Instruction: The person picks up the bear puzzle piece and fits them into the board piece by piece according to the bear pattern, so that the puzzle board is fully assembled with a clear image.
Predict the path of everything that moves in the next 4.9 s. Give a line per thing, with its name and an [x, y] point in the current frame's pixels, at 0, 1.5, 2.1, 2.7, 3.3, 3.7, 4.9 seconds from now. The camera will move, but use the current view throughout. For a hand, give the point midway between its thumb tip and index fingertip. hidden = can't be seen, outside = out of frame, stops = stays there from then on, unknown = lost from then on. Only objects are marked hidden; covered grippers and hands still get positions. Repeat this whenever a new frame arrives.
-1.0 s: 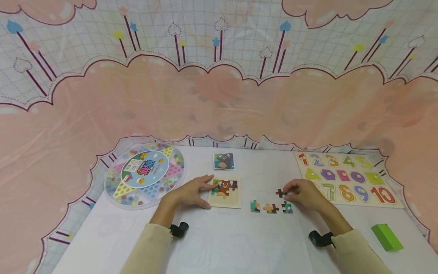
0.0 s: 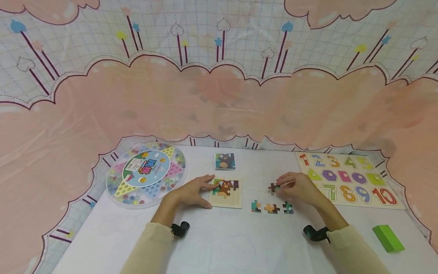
dark brown jigsaw piece: [273, 187] [237, 190] stops
right hand: [272, 189] [229, 193] [229, 194] [230, 193] [232, 194] [245, 197] [251, 209]

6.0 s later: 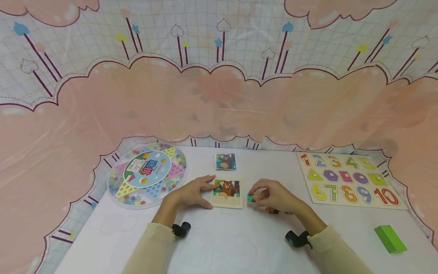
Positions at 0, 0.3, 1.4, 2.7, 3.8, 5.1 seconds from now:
teal and peach corner jigsaw piece: [252, 199] [246, 199] [218, 196] stops
right hand: [247, 200] [241, 200] [213, 200] [212, 201] [223, 193] [265, 207]

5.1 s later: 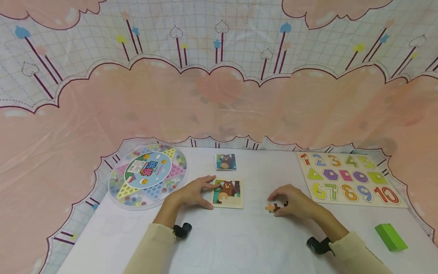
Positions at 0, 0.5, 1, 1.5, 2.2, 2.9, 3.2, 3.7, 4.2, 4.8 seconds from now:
peach and brown jigsaw piece: [272, 208] [272, 208] [268, 197] [255, 199] [229, 197] [225, 199] stops
right hand: [266, 207] [266, 209] [263, 199] [250, 202] [223, 198] [222, 202] [222, 202] [222, 202] [225, 198] [257, 189]

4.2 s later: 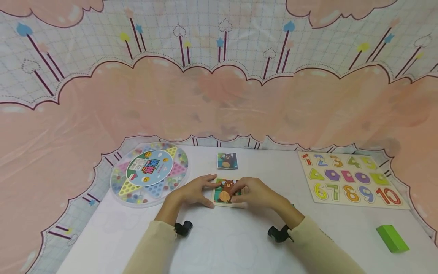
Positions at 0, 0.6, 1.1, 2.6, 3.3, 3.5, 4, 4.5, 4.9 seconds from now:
green and brown corner jigsaw piece: [290, 208] [290, 208] [290, 208] [289, 208] [281, 197] [273, 197] [251, 199] [239, 197] [237, 198]
right hand: [226, 197] [258, 189] [279, 197] [282, 208] [274, 198] [266, 197] [244, 201] [231, 199] [230, 201]

